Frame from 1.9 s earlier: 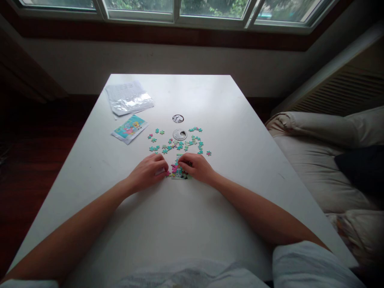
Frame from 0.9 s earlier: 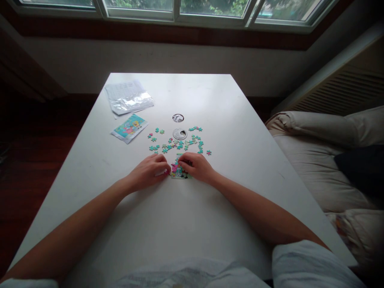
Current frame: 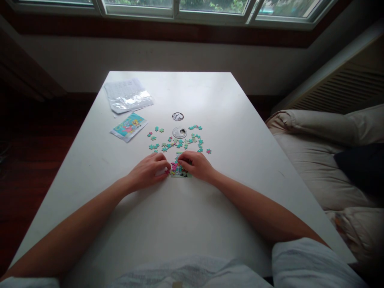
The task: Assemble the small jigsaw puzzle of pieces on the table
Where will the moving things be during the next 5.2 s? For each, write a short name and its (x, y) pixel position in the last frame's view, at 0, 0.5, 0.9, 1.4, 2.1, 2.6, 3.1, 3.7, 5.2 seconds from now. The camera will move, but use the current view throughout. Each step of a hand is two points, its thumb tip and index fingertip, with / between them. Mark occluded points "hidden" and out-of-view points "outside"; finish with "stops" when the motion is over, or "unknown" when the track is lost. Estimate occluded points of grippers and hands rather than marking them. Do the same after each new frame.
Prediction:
pink jigsaw piece: (169, 170) (169, 170) (167, 169) (168, 170) (169, 170) (166, 169) (166, 168) (165, 167) (159, 156)
left hand: (168, 173)/(170, 172) (168, 172)/(170, 173) (167, 169)/(167, 170) (168, 174)/(168, 172) (168, 172)/(168, 173) (164, 169)/(167, 170) (166, 167)/(167, 167) (165, 166)/(167, 167) (158, 157)/(161, 157)
right hand: (180, 162)/(179, 164) (180, 162)/(179, 164) (180, 162)/(179, 164) (180, 162)/(179, 164) (180, 162)/(179, 164) (180, 162)/(179, 164) (180, 162)/(179, 164) (180, 161)/(180, 163) (176, 146)/(173, 144)

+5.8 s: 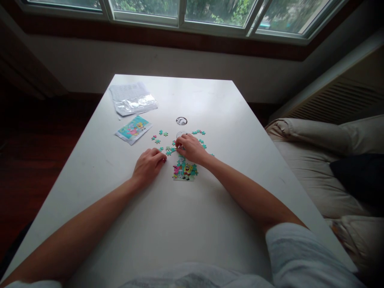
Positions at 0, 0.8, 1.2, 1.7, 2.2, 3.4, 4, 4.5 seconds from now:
green and yellow jigsaw piece: (178, 146) (175, 157) (172, 161) (172, 162) (169, 161) (169, 165) (173, 171) (173, 172)
left hand: (164, 160)/(167, 160) (162, 159)/(167, 157) (167, 160)/(168, 162) (169, 163)/(171, 157) (168, 162)/(173, 157) (169, 164)/(170, 165) (171, 171)/(175, 171) (172, 172)/(174, 172)
right hand: (179, 149)/(177, 148) (177, 158)/(174, 153) (175, 161)/(173, 158) (174, 161)/(176, 158) (176, 158)/(176, 156) (219, 123)/(219, 124) (197, 141)/(196, 143) (192, 146)/(191, 147)

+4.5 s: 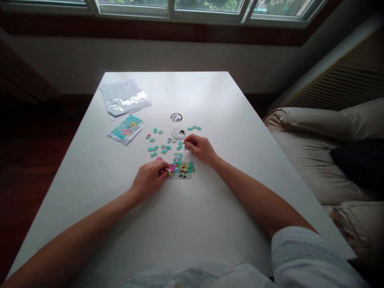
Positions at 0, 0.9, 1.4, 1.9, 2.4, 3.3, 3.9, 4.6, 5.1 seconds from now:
left hand: (166, 171)/(169, 171) (163, 180)/(166, 182) (164, 181)/(169, 182) (168, 188)/(171, 184) (169, 195)/(175, 180) (173, 201)/(180, 187) (170, 200)/(178, 188) stops
right hand: (186, 144)/(185, 144) (186, 144)/(185, 145) (185, 146)/(184, 147) (190, 138)/(190, 140) (173, 142)/(170, 139) (168, 142)/(168, 140) (165, 141)/(162, 141) (151, 142)/(153, 143) (162, 140)/(164, 141)

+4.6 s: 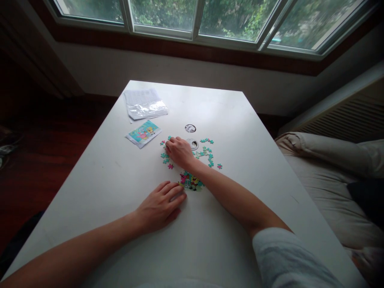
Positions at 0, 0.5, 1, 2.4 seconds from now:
teal and pink jigsaw piece: hidden (179, 152) (183, 162) (182, 171)
right hand: (167, 148)/(168, 149) (179, 148)/(180, 149) (184, 163)/(181, 159) (184, 169)/(180, 169)

